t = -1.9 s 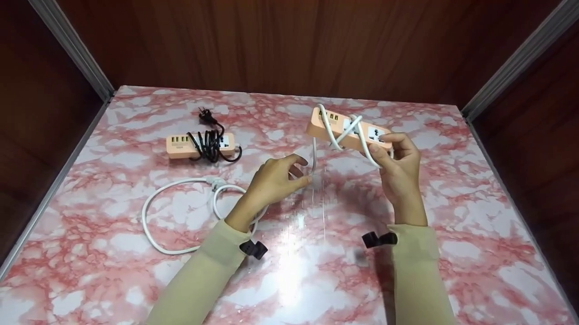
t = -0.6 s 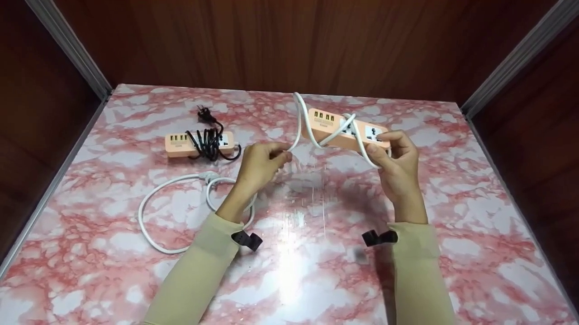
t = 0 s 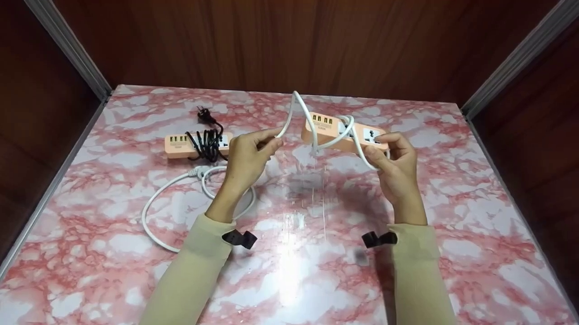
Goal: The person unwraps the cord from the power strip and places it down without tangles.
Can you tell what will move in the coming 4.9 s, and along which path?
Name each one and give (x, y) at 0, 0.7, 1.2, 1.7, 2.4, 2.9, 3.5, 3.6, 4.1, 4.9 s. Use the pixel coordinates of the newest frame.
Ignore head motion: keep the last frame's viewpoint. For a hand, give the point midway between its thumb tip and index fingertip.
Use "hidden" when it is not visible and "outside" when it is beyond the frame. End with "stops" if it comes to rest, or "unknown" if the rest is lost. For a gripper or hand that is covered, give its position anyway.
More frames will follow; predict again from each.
left hand: (288, 131) (283, 120) (284, 131) (270, 155) (269, 189) (273, 203) (279, 191) (280, 188) (281, 171) (281, 143)

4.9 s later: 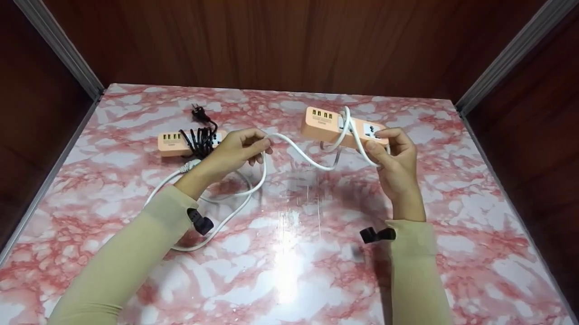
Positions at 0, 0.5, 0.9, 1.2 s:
left hand: (276, 141) (272, 121) (266, 96) (264, 67)

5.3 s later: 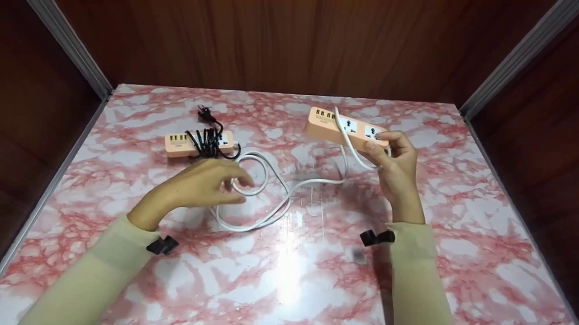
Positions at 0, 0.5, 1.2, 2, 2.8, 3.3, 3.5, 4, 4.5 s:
left hand: (254, 192) (306, 172) (335, 177) (320, 164) (297, 117) (294, 96) (292, 88) (292, 78) (288, 89)

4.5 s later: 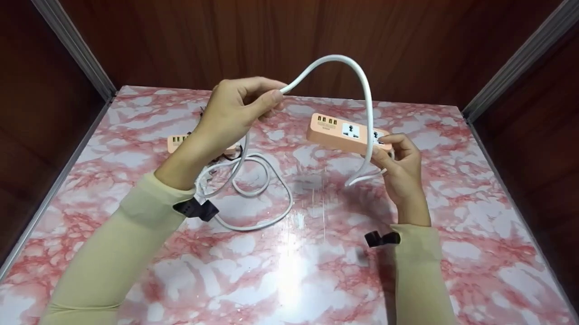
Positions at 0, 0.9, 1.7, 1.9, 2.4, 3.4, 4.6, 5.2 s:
peach power strip with white cord: (349, 135) (352, 133) (353, 132) (354, 132) (352, 134) (336, 136) (334, 146) (337, 148)
left hand: (291, 91) (273, 143) (272, 177) (274, 187) (284, 203) (292, 228) (278, 211) (261, 213)
right hand: (379, 142) (380, 141) (380, 141) (381, 140) (376, 141) (358, 136) (354, 144) (356, 145)

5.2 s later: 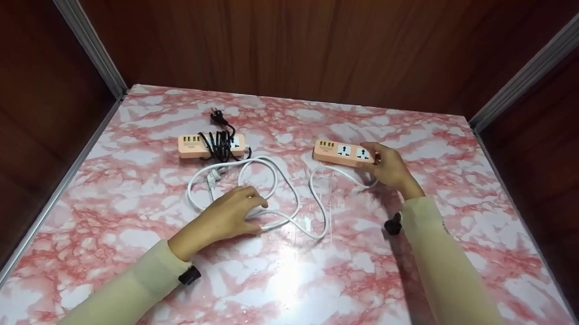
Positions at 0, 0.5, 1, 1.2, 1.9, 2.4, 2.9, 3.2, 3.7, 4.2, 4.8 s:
peach power strip with white cord: (345, 153) (346, 155) (355, 153) (362, 152) (395, 149) (416, 149) stops
left hand: (270, 216) (270, 222) (299, 223) (310, 220) (347, 209) (369, 203) (376, 205) (367, 199) (315, 162) (263, 138) (216, 125)
right hand: (364, 151) (365, 152) (375, 151) (381, 151) (414, 147) (437, 148) (441, 146) (441, 133) (406, 121) (373, 125) (327, 134)

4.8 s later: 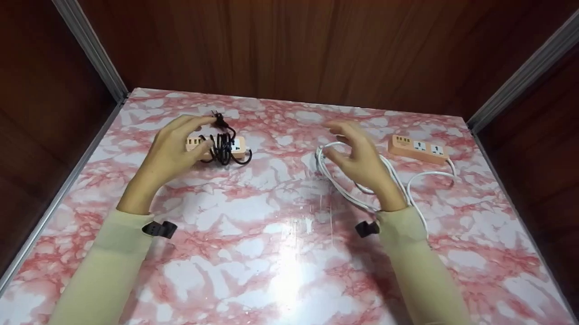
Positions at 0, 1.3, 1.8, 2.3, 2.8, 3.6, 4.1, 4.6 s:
peach power strip with black cord: (213, 148) (213, 148) (214, 147) (214, 147) (212, 148) (211, 147) (226, 144) (268, 142)
left hand: (218, 128) (203, 137) (202, 137) (201, 136) (198, 135) (200, 136) (201, 133) (217, 123)
right hand: (328, 135) (247, 146) (242, 147) (240, 150) (238, 150) (233, 150) (252, 146) (299, 145)

